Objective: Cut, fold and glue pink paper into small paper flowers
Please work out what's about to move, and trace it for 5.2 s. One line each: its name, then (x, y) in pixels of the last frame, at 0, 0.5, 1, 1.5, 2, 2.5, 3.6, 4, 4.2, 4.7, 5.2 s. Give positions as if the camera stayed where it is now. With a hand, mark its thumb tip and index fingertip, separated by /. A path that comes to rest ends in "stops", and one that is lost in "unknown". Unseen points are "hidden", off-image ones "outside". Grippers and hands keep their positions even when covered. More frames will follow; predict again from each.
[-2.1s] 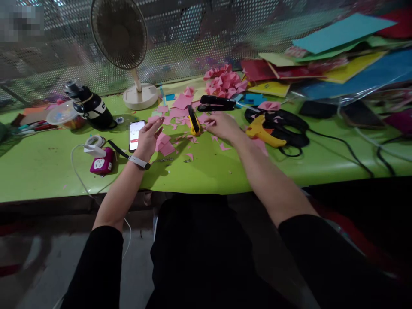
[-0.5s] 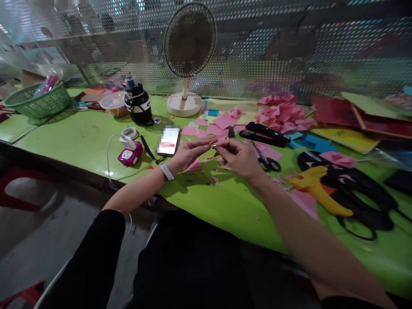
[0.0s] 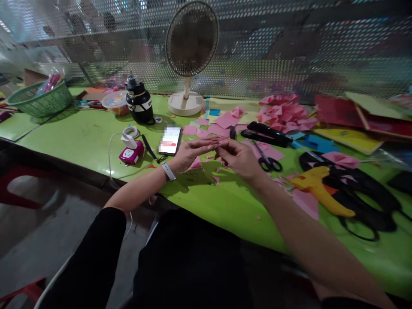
thin wooden stick: (216, 144) (217, 145) (215, 145) (213, 145) (212, 146) (213, 145) (212, 146) (202, 134) (199, 132) (213, 140) (215, 143)
left hand: (215, 149)/(215, 144) (216, 149)/(217, 144) (215, 149)/(215, 145) (213, 147)/(208, 149) (213, 147)/(214, 145) (214, 148)/(213, 146) (214, 148)/(212, 148) (204, 138)/(198, 142) (199, 133)/(196, 138) (209, 142)/(207, 146) (210, 141)/(212, 143)
right hand: (212, 150)/(214, 151) (211, 151)/(213, 151) (210, 151)/(212, 152) (209, 153)/(210, 152) (212, 151)/(211, 151) (213, 150)/(212, 150) (211, 153)/(210, 154) (209, 154)/(208, 155) (219, 144)/(216, 139) (207, 154)/(205, 151) (218, 144)/(219, 145)

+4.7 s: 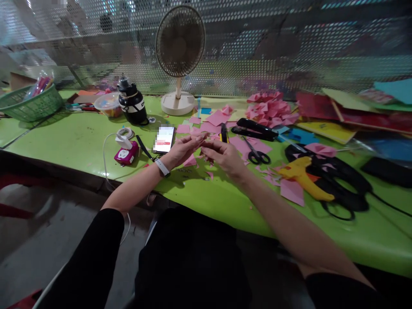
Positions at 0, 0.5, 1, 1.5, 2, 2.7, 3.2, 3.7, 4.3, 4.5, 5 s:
left hand: (202, 139)/(199, 143) (202, 138)/(205, 140) (207, 145)/(208, 144) (201, 138)/(201, 137) (202, 139)/(203, 138) (204, 144)/(203, 142) stops
right hand: (200, 150)/(198, 148) (210, 140)/(211, 142) (213, 138)/(212, 137) (210, 142)/(209, 136) (209, 143)/(207, 140) (208, 145)/(207, 145) (206, 146)/(205, 146) (204, 148)/(202, 149) (205, 147)/(200, 146) stops

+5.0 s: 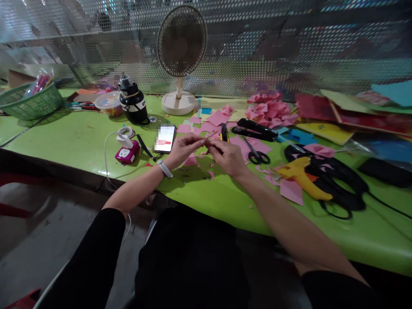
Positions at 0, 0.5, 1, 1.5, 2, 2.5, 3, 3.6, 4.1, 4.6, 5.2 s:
thin wooden stick: (210, 136) (209, 139) (209, 141) (208, 141) (208, 140) (207, 141) (205, 141) (207, 139) (206, 139) (207, 139) (201, 134)
left hand: (207, 142)/(205, 141) (207, 145)/(207, 142) (207, 145)/(206, 142) (207, 144)/(204, 143) (207, 144)/(204, 142) (206, 144)/(203, 143) (206, 144)/(201, 144) (206, 144)/(203, 141) (207, 144)/(202, 143) (206, 143)/(202, 140) (203, 137)/(197, 137)
right hand: (206, 147)/(201, 145) (208, 147)/(205, 150) (207, 148)/(201, 148) (206, 146)/(203, 146) (206, 148)/(202, 146) (206, 148)/(201, 145) (205, 149)/(199, 147) (205, 146)/(200, 147) (205, 148)/(200, 148) (205, 145)/(202, 149) (264, 148)/(262, 149)

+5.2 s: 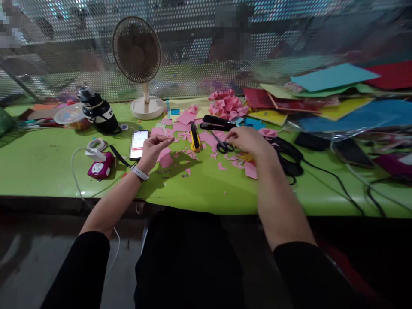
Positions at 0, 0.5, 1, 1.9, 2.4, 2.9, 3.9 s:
thin wooden stick: (171, 138) (179, 148) (183, 150) (183, 155) hidden hidden hidden
small pink paper petal: hidden (230, 152) (208, 142) (185, 154) (195, 152) (198, 168) (225, 126)
left hand: (173, 141)/(169, 141) (180, 151)/(177, 148) (183, 154)/(181, 151) (186, 158)/(184, 156) (170, 144)/(169, 146) (165, 150)/(162, 152) (156, 143)/(158, 142)
right hand: (228, 141)/(226, 142) (229, 153)/(230, 153) (208, 145)/(209, 147) (187, 156)/(183, 158) (199, 155)/(195, 157) (202, 168)/(197, 170) (226, 128)/(222, 128)

